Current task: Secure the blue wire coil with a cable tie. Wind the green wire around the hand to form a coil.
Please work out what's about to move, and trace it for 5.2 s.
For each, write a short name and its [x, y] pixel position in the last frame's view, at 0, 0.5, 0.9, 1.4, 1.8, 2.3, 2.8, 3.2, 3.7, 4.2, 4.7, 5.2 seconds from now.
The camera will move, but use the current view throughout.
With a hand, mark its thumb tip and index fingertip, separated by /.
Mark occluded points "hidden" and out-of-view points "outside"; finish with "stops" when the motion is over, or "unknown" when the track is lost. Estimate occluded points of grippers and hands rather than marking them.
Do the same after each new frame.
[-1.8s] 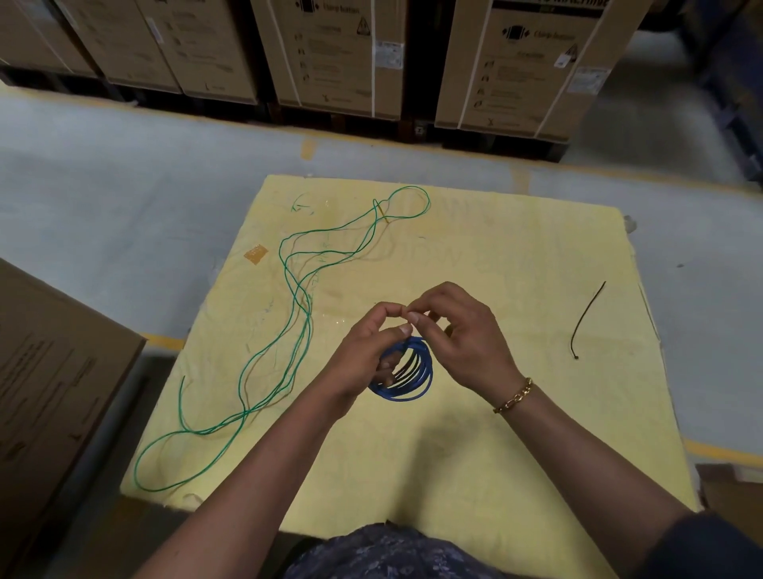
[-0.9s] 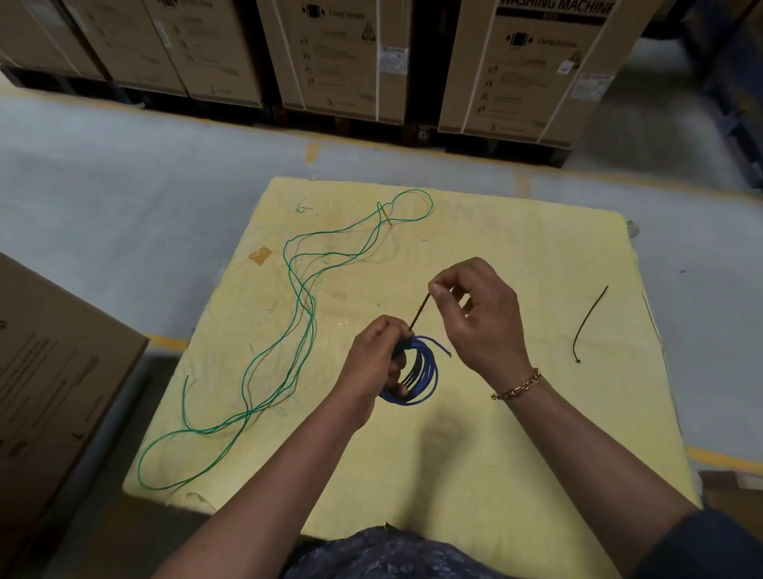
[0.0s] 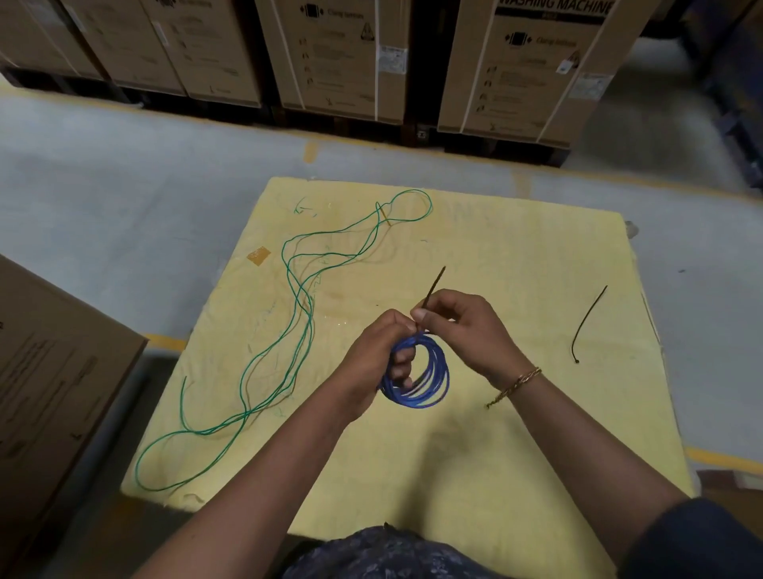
blue wire coil: [417, 371] [424, 364] [478, 331] [502, 309] stops
black cable tie: [430, 293] [389, 312] [441, 293] [482, 281] stops
green wire: [298, 318] [298, 318] [298, 318] [298, 318] [298, 318] [298, 318] [298, 318] [303, 313] [310, 311] [310, 296] [338, 296] [332, 291]
left hand: [410, 328]/[411, 336] [405, 339]/[415, 344] [469, 309]/[474, 316] [421, 352]/[423, 356] [366, 376]/[368, 377] [260, 399]/[262, 397] [173, 439]/[165, 427] [189, 456]/[197, 444] [235, 406]/[214, 398] [248, 287]/[218, 308] [202, 262]/[216, 249] [288, 334]/[320, 329]
right hand: [415, 312]/[415, 321] [430, 367]/[428, 359] [489, 333]/[487, 328] [508, 311]/[516, 316] [514, 305]/[527, 294] [370, 351]/[371, 339] [256, 415]/[249, 398] [267, 417]/[265, 413] [281, 375]/[281, 376] [314, 300]/[314, 310] [386, 277]/[390, 288] [280, 364]/[287, 385]

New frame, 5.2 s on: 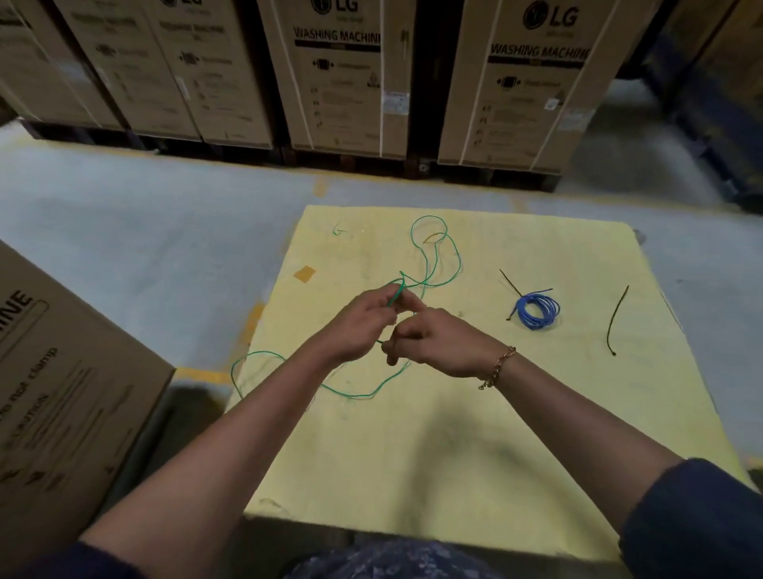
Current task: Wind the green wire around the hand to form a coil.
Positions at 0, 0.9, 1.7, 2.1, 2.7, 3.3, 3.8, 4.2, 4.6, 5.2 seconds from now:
green wire: [399, 293] [393, 322] [383, 328] [368, 323] [390, 340] [367, 326] [373, 352] [364, 319] [383, 336] [375, 318]
left hand: [392, 319]/[418, 314] [343, 270]/[348, 279] [355, 296]/[366, 322] [348, 264]/[356, 276] [372, 313]/[379, 344] [374, 296]/[378, 309] [365, 337]/[377, 353] [369, 278]/[374, 282] [382, 329]/[389, 340] [369, 281]/[405, 278]
right hand: [387, 345]/[393, 363] [394, 339]/[404, 351] [426, 279]/[437, 292] [365, 360]/[361, 375] [423, 312]/[429, 316] [362, 368]/[355, 373] [441, 278]/[449, 285] [370, 354]/[373, 376] [408, 335]/[415, 340] [389, 342]/[386, 364]

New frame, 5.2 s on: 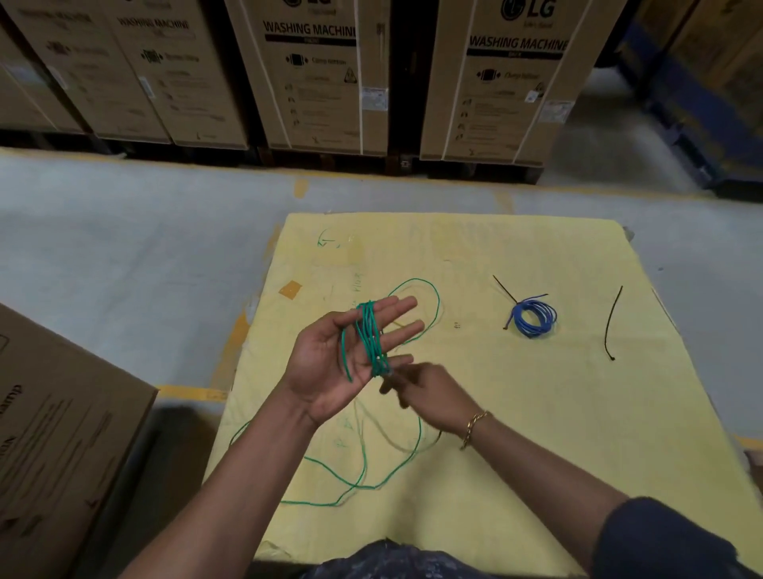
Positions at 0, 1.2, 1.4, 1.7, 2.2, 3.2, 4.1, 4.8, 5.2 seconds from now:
green wire: [370, 339] [366, 331] [371, 314] [388, 343] [376, 327] [376, 345] [382, 364] [384, 341] [384, 342]
left hand: [365, 315]/[403, 307] [365, 304]/[380, 305] [376, 322]/[388, 322] [393, 346]/[398, 363] [371, 291]/[395, 297] [374, 309]/[387, 321] [388, 344]/[395, 363] [372, 325]/[389, 335] [374, 318]/[389, 328]
right hand: [387, 373]/[387, 397] [385, 373]/[380, 393] [384, 386]/[374, 395] [421, 352]/[416, 362] [397, 343]/[392, 368] [405, 338]/[406, 361] [417, 338]/[425, 317] [379, 373]/[386, 386] [385, 376]/[387, 381]

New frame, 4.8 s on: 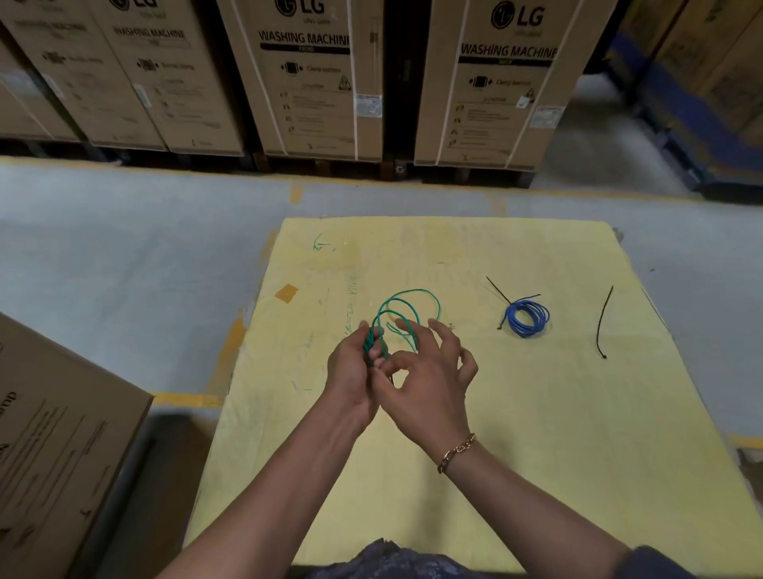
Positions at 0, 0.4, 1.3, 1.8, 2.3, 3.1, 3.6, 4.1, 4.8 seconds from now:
green wire: [379, 340] [379, 340] [383, 327] [370, 327] [385, 342] [334, 308] [337, 322] [347, 332] [343, 318]
left hand: [367, 325]/[384, 334] [369, 318]/[383, 327] [392, 336]/[379, 340] [386, 329]/[374, 343] [383, 350]/[357, 365] [309, 275]/[308, 288] [323, 285]/[315, 303] [335, 293]/[325, 313] [340, 289]/[336, 311]
right hand: [374, 370]/[381, 384] [380, 374]/[382, 379] [405, 326]/[417, 318] [388, 336]/[387, 362] [468, 276]/[456, 287] [422, 385]/[433, 394] [446, 333]/[442, 349] [451, 326]/[452, 331] [431, 344]/[421, 353]

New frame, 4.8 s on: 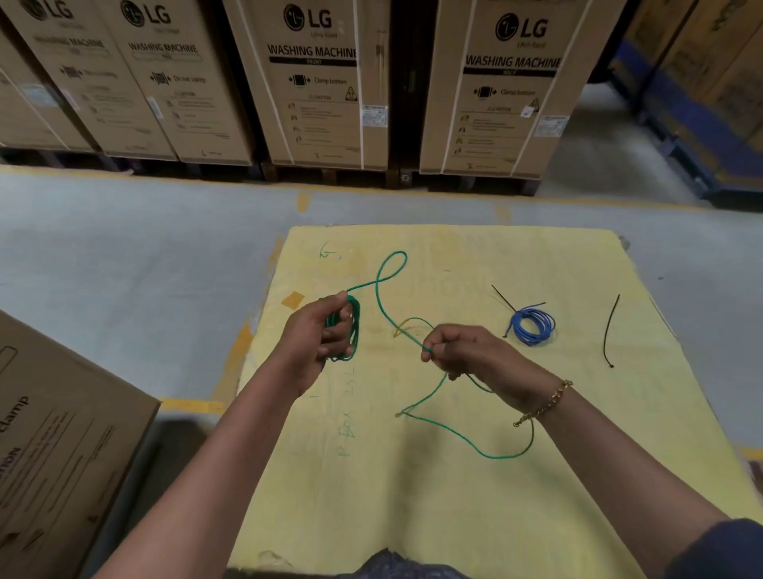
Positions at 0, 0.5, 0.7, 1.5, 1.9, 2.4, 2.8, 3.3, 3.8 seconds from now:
green wire: [349, 326] [364, 385] [364, 357] [385, 354] [355, 313] [393, 331] [380, 325] [338, 301] [405, 364]
left hand: [346, 298]/[342, 319] [368, 358]/[347, 374] [360, 325]/[344, 342] [381, 310]/[365, 330] [360, 314]/[356, 337] [386, 299]/[414, 315] [368, 284]/[362, 300] [336, 278]/[348, 296] [400, 325]/[405, 352]
right hand: [436, 352]/[426, 361] [488, 299]/[495, 314] [454, 372]/[464, 379] [407, 303]/[399, 299] [442, 300]/[435, 318] [421, 320]/[429, 340] [422, 332]/[424, 342] [379, 394]/[382, 406] [424, 302]/[429, 305]

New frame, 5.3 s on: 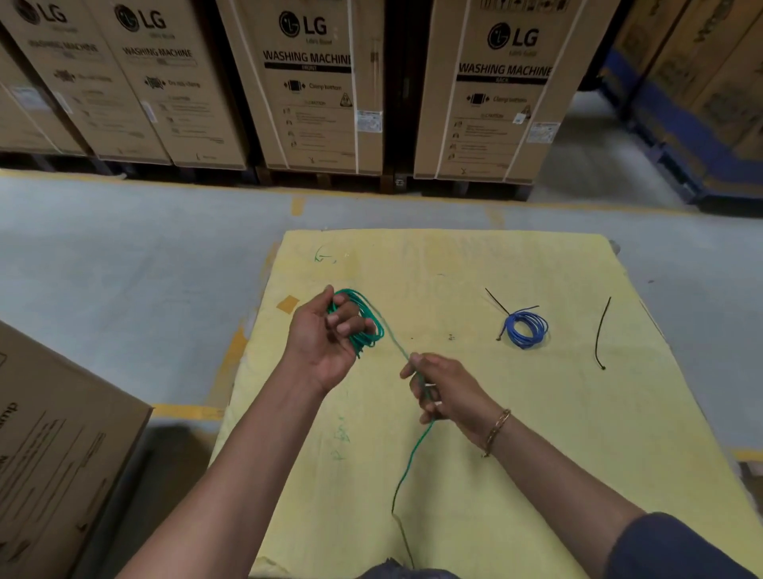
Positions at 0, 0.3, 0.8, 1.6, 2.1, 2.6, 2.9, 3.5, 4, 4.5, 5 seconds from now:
green wire: [359, 321] [370, 329] [388, 379] [386, 359] [401, 379] [395, 399] [418, 422] [415, 390] [446, 447] [484, 446] [518, 449]
left hand: [334, 289]/[340, 303] [372, 304]/[386, 327] [397, 354]/[394, 386] [403, 358]/[398, 381] [390, 345]/[400, 367] [407, 399]/[401, 424] [419, 391]/[420, 415] [426, 386]/[423, 406] [454, 416]/[452, 440] [481, 407]/[479, 428] [525, 403]/[517, 427]
right hand: [410, 359]/[404, 377] [377, 390]/[375, 414] [421, 334]/[422, 335] [408, 385]/[410, 391] [415, 363]/[412, 375] [412, 428]/[413, 438] [428, 371]/[435, 379] [419, 470]/[412, 476] [457, 421]/[461, 428] [481, 425]/[468, 420] [521, 426]/[513, 416]

